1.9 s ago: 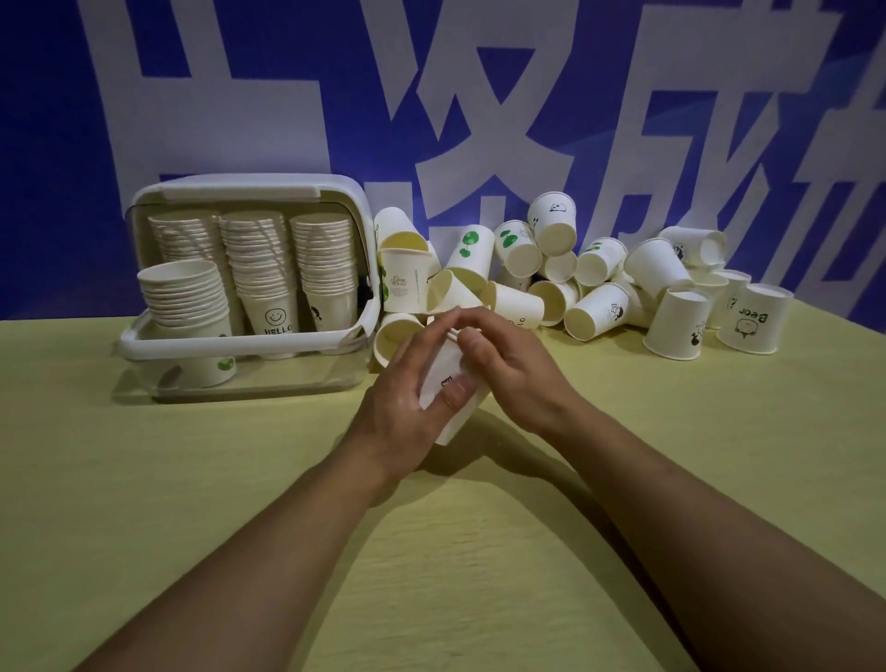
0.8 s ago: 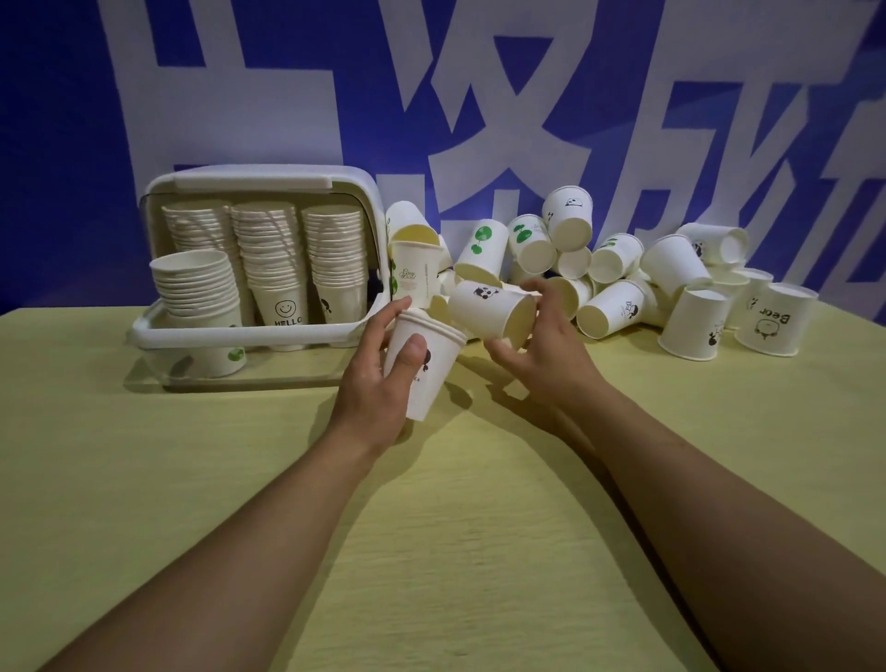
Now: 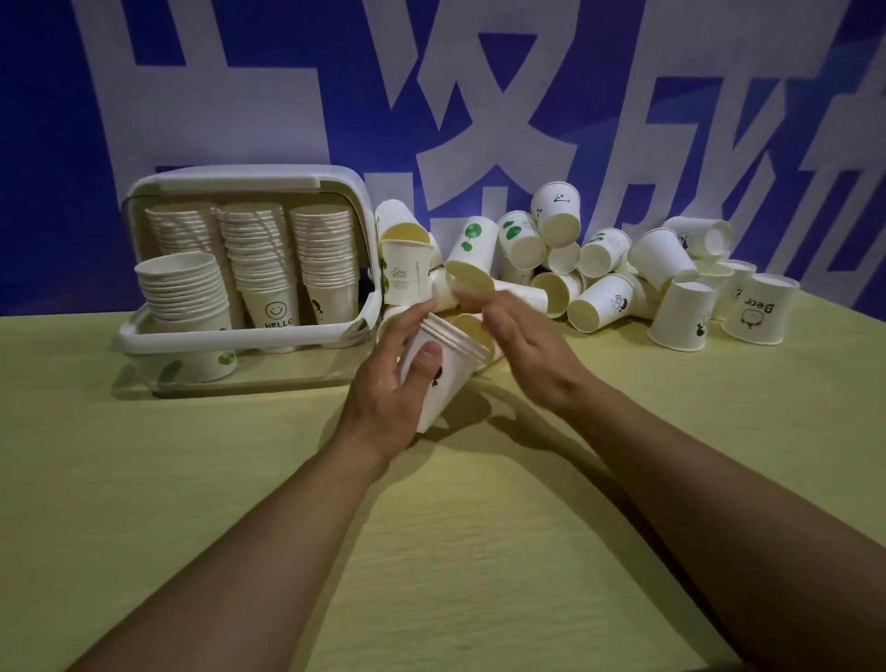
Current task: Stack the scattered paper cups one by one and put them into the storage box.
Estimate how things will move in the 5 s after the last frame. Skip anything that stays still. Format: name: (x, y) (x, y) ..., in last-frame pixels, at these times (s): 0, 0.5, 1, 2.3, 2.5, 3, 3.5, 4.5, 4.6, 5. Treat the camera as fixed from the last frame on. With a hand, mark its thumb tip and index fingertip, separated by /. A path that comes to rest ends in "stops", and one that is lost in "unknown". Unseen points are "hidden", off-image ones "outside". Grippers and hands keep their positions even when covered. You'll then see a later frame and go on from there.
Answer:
stack of white paper cups: (438, 371) (421, 360) (434, 372) (701, 333) (703, 335) (722, 342) (698, 333) (678, 329) (679, 329) (700, 334)
paper cup with bear print: (478, 339) (489, 346) (515, 361) hidden hidden hidden hidden hidden hidden hidden
paper cup with Bear lettering: (761, 308) (761, 308) (761, 308) (767, 308) (777, 309) (798, 359) (708, 268) hidden hidden hidden
left hand: (436, 338)/(437, 297) (410, 324)/(406, 297) (428, 336)/(428, 303) (696, 302)/(688, 274) (699, 302)/(694, 276) (723, 307)/(722, 274) (723, 300)/(671, 252) (675, 288)/(660, 272) (677, 288)/(661, 270) (702, 293)/(674, 258)
right hand: (483, 302)/(458, 288) (489, 354)/(475, 314) (503, 383)/(495, 312) (759, 298)/(775, 284) (769, 293)/(791, 292) (785, 370)/(769, 311) (739, 264)/(730, 238) (686, 234)/(697, 213) (695, 225)/(709, 200) (714, 247)/(740, 179)

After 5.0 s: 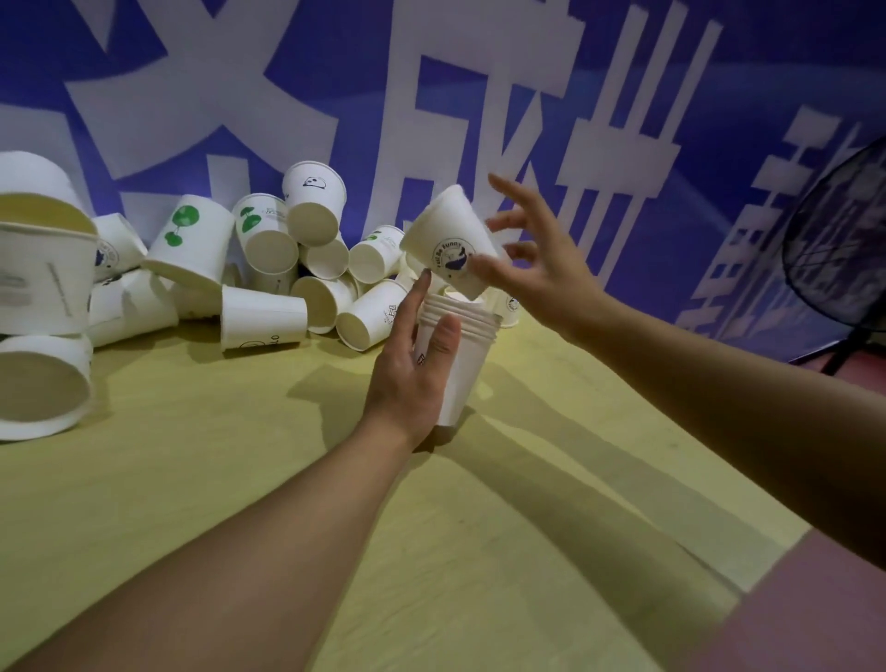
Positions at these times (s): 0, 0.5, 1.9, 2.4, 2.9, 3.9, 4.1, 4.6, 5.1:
stack of white paper cups: (457, 360) (442, 364) (431, 350) (459, 367) (423, 348) (419, 344) (441, 354) (462, 365) (410, 337)
paper cup with blue round logo: (451, 242) (443, 286) hidden hidden hidden hidden hidden hidden hidden
white paper cup: (437, 258) (437, 258) (515, 371) (533, 266) (426, 285) hidden hidden hidden hidden
paper cup with small panda: (466, 341) (466, 341) (466, 341) (466, 341) (466, 341) (492, 346) (514, 274) (483, 255) hidden
left hand: (453, 313)/(430, 267) (443, 307)/(399, 254) (427, 302)/(409, 275) (458, 319)/(448, 289) (418, 307)/(383, 257) (410, 299)/(382, 265) (438, 307)/(416, 269) (462, 320)/(445, 276) (396, 297)/(365, 267)
right hand: (468, 257)/(490, 179) (472, 303)/(470, 260) (518, 396)/(503, 326) (524, 286)/(563, 218) (475, 295)/(464, 270) (485, 354)/(487, 303) (508, 290)/(537, 232) (480, 273)/(520, 220) (478, 294)/(502, 265)

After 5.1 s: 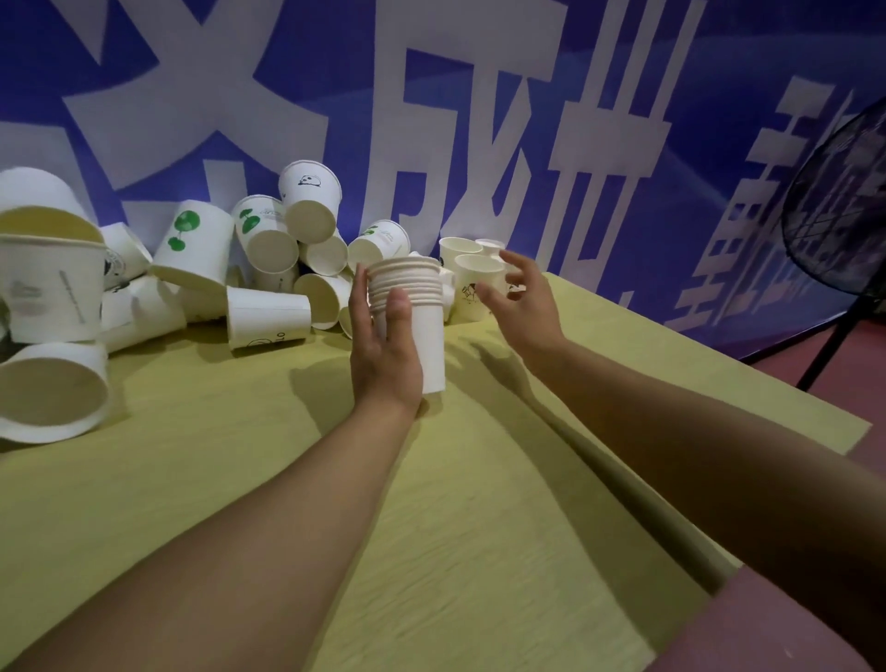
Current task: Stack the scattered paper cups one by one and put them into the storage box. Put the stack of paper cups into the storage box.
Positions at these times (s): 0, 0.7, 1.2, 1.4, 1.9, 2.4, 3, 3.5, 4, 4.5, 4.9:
stack of white paper cups: (411, 326) (414, 326) (442, 337) (421, 332) (423, 327) (442, 334) (394, 399) outside outside outside outside
paper cup with small black print: (478, 284) (473, 267) (455, 227) (418, 258) hidden hidden hidden hidden hidden hidden hidden
white paper cup with dark logo: hidden hidden hidden hidden (497, 283) (501, 238) (399, 210) outside hidden hidden hidden
left hand: (395, 287)/(364, 260) (397, 286)/(370, 262) (440, 295)/(414, 261) (415, 289)/(386, 260) (412, 288)/(384, 261) (440, 298)/(410, 260) (421, 353)/(333, 217) unknown
right hand: (475, 281)/(497, 252) (463, 261)/(493, 239) (462, 209)/(476, 191) (444, 244)/(432, 240) (488, 272)/(505, 253) (507, 234)/(535, 225) (384, 239)/(419, 115) outside outside outside outside

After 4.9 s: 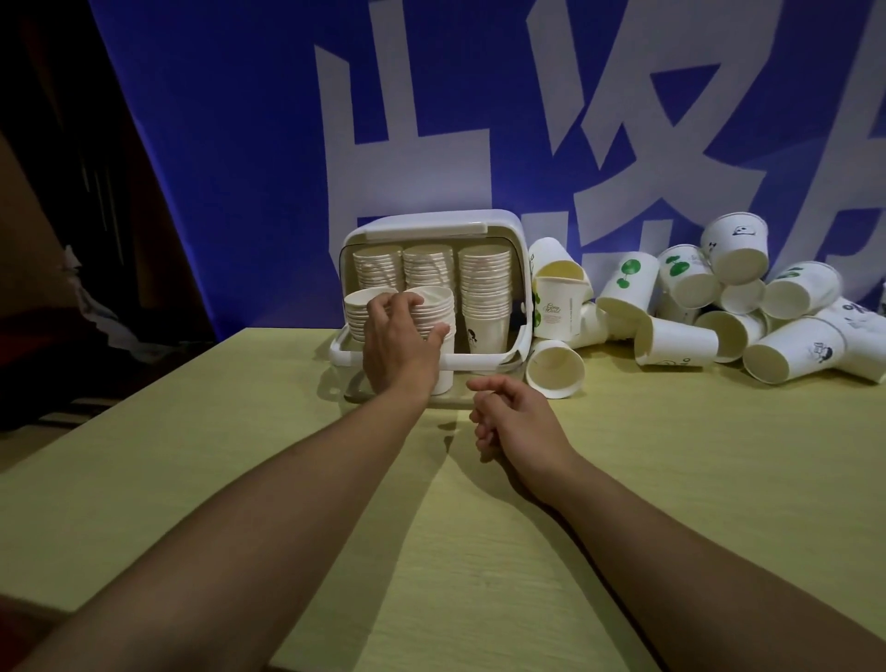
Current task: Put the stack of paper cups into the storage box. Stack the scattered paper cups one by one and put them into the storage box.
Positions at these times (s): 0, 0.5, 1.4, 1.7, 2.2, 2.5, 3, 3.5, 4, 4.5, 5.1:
paper cup with percent print: (555, 369) (555, 369) (524, 373) (529, 399) (520, 400) (568, 412) outside outside outside outside (783, 406)
paper cup with green leaves: (559, 308) (559, 308) (559, 308) (559, 308) (585, 383) (601, 314) outside outside outside hidden hidden
paper cup with panda face: (735, 247) (735, 247) (735, 247) (735, 247) (735, 247) (735, 247) (735, 247) outside outside hidden hidden
white printed paper cup: hidden hidden hidden hidden (761, 400) (761, 400) (761, 400) (761, 400) (761, 400) (761, 400) outside
left hand: (444, 323)/(415, 297) (525, 372)/(524, 359) (539, 363)/(527, 325) (543, 372)/(522, 323) (519, 366)/(518, 338) (569, 372)/(564, 328) outside outside outside outside (818, 370)/(768, 334)
right hand: (478, 397)/(466, 386) (540, 376)/(550, 330) (541, 339)/(542, 323) (593, 324)/(571, 331) (566, 396)/(578, 351) (601, 316)/(657, 250) outside outside outside outside outside

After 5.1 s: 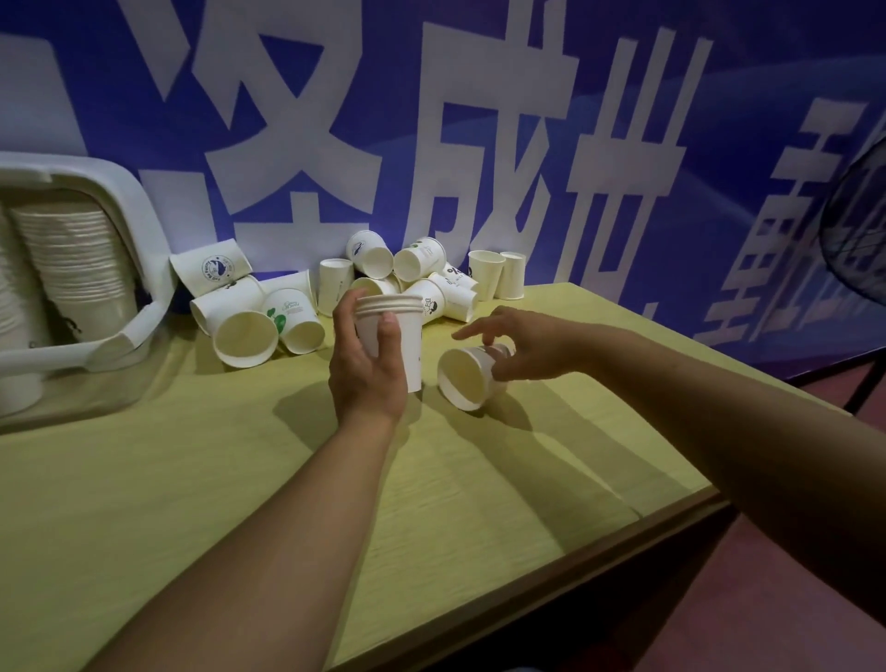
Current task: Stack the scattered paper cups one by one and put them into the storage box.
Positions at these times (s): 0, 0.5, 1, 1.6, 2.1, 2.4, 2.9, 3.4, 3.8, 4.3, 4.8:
paper cup with percent print: (392, 348) (424, 361) (424, 360) (421, 347) (423, 344) (423, 344) (426, 344) (419, 343) (420, 342) (435, 349) (444, 355)
white printed paper cup: (473, 376) (502, 346) (422, 310) hidden hidden hidden hidden hidden hidden hidden hidden
cream paper cup: (485, 274) (485, 274) (485, 274) (485, 274) (483, 269) (488, 254) (425, 275) hidden hidden hidden hidden
HELLO smiley paper cup: (512, 274) (512, 274) (512, 274) (512, 274) (512, 274) (512, 274) (512, 274) (507, 274) (509, 274) (464, 241) (452, 274)
left hand: (384, 312)/(362, 288) (421, 323)/(409, 294) (428, 320)/(393, 272) (419, 314)/(396, 286) (420, 312)/(402, 287) (422, 309)/(400, 283) (424, 311)/(394, 269) (410, 314)/(391, 276) (412, 315)/(395, 278) (425, 315)/(418, 275) (440, 323)/(428, 279)
right hand: (483, 372)/(451, 335) (490, 344)/(489, 293) (458, 304)/(448, 295) (488, 274)/(506, 256) (472, 268)/(493, 251) (472, 243)/(507, 224) (433, 272)/(431, 262) (497, 266)/(503, 248) (508, 268)/(518, 260) (479, 248)/(505, 237) (461, 294)/(475, 232)

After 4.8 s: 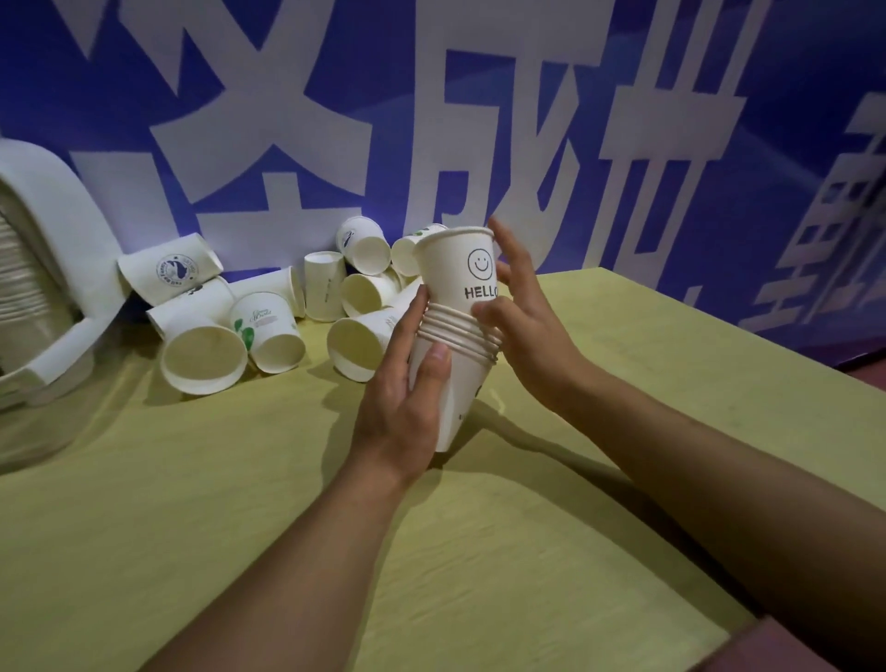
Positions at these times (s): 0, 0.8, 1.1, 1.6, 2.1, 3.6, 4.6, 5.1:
paper cup with percent print: (448, 384) (388, 357) (396, 360) (448, 380) (402, 357) (466, 381) (399, 377) (191, 414)
white paper cup with small lettering: (468, 299) (465, 298) (501, 322) (518, 257) (400, 286) hidden hidden hidden
paper cup with cartoon figure: (429, 297) (429, 297) (429, 297) hidden hidden (506, 258) (392, 299) hidden
left hand: (442, 342)/(425, 281) (365, 326)/(332, 279) (376, 323)/(348, 272) (436, 338)/(426, 287) (383, 327)/(356, 282) (445, 347)/(440, 288) (389, 330)/(345, 274) (176, 347)/(142, 297)
right hand: (470, 299)/(488, 215) (455, 290)/(464, 265) (488, 320)/(490, 280) (511, 263)/(552, 216) (469, 312)/(458, 275) (494, 276)/(537, 243) (442, 296)/(419, 269) (377, 347)/(348, 282)

